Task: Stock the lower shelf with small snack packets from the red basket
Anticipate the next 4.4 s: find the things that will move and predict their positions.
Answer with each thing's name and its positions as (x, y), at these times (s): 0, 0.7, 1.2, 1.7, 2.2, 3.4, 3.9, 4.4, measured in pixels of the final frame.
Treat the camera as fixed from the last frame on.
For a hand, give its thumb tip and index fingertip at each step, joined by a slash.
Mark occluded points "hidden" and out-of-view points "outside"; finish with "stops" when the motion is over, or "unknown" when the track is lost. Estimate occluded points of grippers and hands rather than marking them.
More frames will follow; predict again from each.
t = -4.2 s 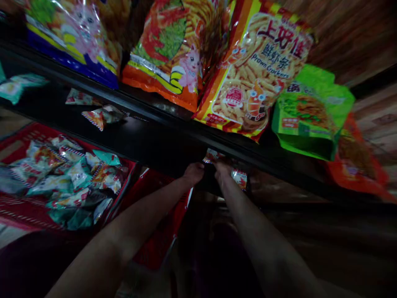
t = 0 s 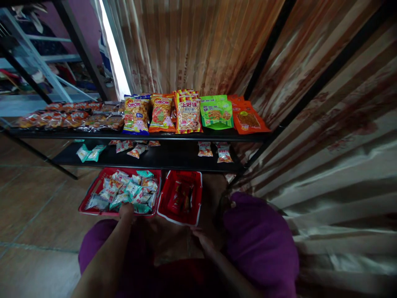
teal and white snack packet: hidden hidden hidden (176, 185) (183, 189) (177, 186) (162, 183) (149, 181)
right hand: (192, 231)/(191, 230) (191, 232)/(191, 232) (190, 224)/(189, 219) (180, 196)/(183, 187) (185, 195)/(187, 193) (181, 191)/(182, 189) (183, 200)/(182, 199) (190, 178)/(190, 180)

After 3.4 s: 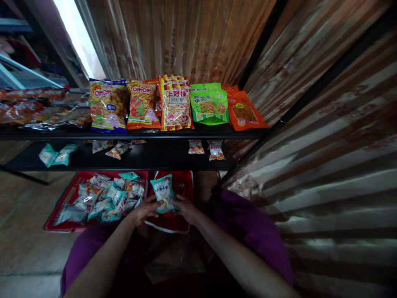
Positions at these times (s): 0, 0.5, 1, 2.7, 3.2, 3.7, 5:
teal and white snack packet: (164, 194) (146, 190) (131, 188) (141, 189) stops
white and orange snack packet: (196, 147) (196, 147) (196, 147) (196, 147) (196, 147) (196, 147) (188, 145)
right hand: (169, 199)/(170, 195) (171, 209)/(171, 207) (179, 184)/(179, 185) (180, 182)/(178, 188) unknown

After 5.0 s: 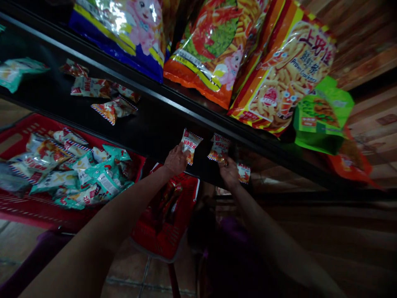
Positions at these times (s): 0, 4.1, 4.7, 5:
white and orange snack packet: (190, 146) (203, 159) (210, 174) (214, 172)
white and orange snack packet: (219, 148) (234, 156) stops
right hand: (221, 162)/(223, 155) (204, 170)/(206, 167) (223, 161)/(221, 161) (225, 161)/(226, 161)

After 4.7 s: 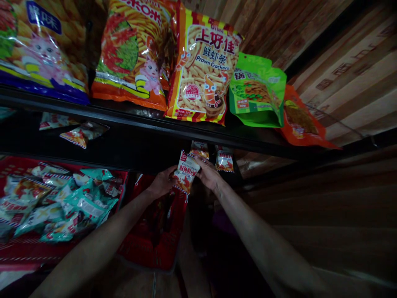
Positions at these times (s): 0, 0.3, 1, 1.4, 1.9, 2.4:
white and orange snack packet: (186, 172) (189, 170) (185, 167) (170, 163) (174, 168) (177, 170)
left hand: (178, 180)/(179, 167) (179, 176)/(177, 175) (178, 175)/(174, 173) (173, 156)/(176, 156) (165, 153)/(173, 155) (167, 155)/(173, 159)
right hand: (194, 157)/(195, 157) (199, 156)/(200, 156) (189, 169)/(191, 164) (177, 181)/(181, 160) (185, 177)/(187, 175) (176, 195)/(181, 170)

